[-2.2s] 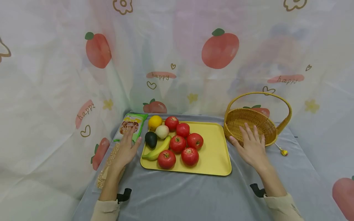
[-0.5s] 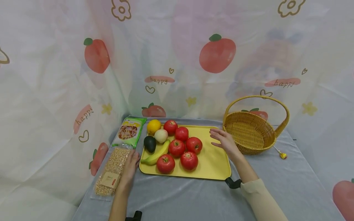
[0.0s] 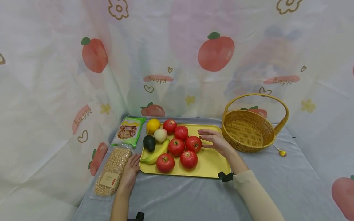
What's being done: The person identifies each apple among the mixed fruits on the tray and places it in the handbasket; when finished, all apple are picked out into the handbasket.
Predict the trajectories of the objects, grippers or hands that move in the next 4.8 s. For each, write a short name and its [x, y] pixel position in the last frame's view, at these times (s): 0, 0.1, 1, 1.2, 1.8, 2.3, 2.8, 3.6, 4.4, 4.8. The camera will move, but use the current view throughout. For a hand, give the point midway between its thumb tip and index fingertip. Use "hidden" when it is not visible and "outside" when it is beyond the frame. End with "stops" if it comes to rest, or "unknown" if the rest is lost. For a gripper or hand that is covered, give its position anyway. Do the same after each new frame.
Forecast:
red apple: [194, 144] [194, 144] [193, 144] [193, 144] [193, 144] [196, 143] [199, 140] [208, 130] [223, 123] [229, 120]
right hand: [206, 133] [205, 135] [202, 140] [202, 140] [202, 140] [205, 139] [209, 135] [218, 126] [234, 118] [241, 116]

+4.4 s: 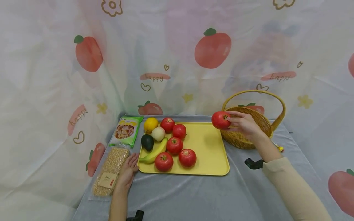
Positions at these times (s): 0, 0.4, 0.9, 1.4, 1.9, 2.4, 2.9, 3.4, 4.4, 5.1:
red apple: [221, 120] [227, 117] [231, 116] [233, 116] [234, 116] [236, 116] [235, 118] stops
right hand: [232, 116] [238, 113] [242, 111] [243, 110] [244, 111] [245, 113] [243, 116] [242, 116] [251, 111] [249, 110]

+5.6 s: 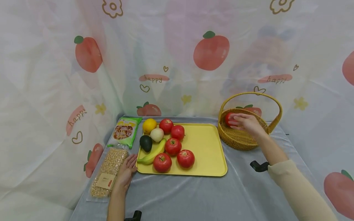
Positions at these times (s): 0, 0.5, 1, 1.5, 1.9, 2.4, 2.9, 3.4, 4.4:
right hand: [238, 116] [222, 125] [211, 136] [205, 143] [202, 148] [199, 153] [196, 153] [195, 155] [197, 157]

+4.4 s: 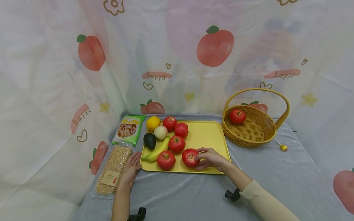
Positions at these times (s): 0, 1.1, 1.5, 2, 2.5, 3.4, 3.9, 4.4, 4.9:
red apple: [191, 158] [195, 151] [200, 150] [202, 144] [207, 137] [221, 125] [228, 121] [234, 119] [234, 119]
right hand: [200, 155] [204, 149] [210, 140] [211, 140] [218, 136] [234, 121] [239, 117] [247, 114] [247, 115]

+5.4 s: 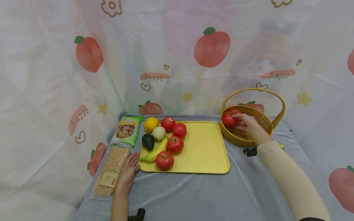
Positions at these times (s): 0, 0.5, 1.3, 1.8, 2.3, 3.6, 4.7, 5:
right hand: [242, 116] [242, 118] [244, 121] [246, 116] [244, 115] [214, 123] [195, 131] [191, 134]

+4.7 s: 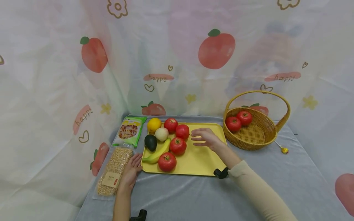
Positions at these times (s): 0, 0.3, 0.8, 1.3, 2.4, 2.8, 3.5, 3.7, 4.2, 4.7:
red apple: [178, 146] [178, 146] [178, 146] [178, 146] [179, 147] [180, 145] [182, 142] [183, 140] [187, 136] [192, 133]
right hand: [198, 132] [194, 135] [188, 140] [187, 142] [189, 142] [190, 140] [192, 137] [193, 135] [197, 132] [202, 128]

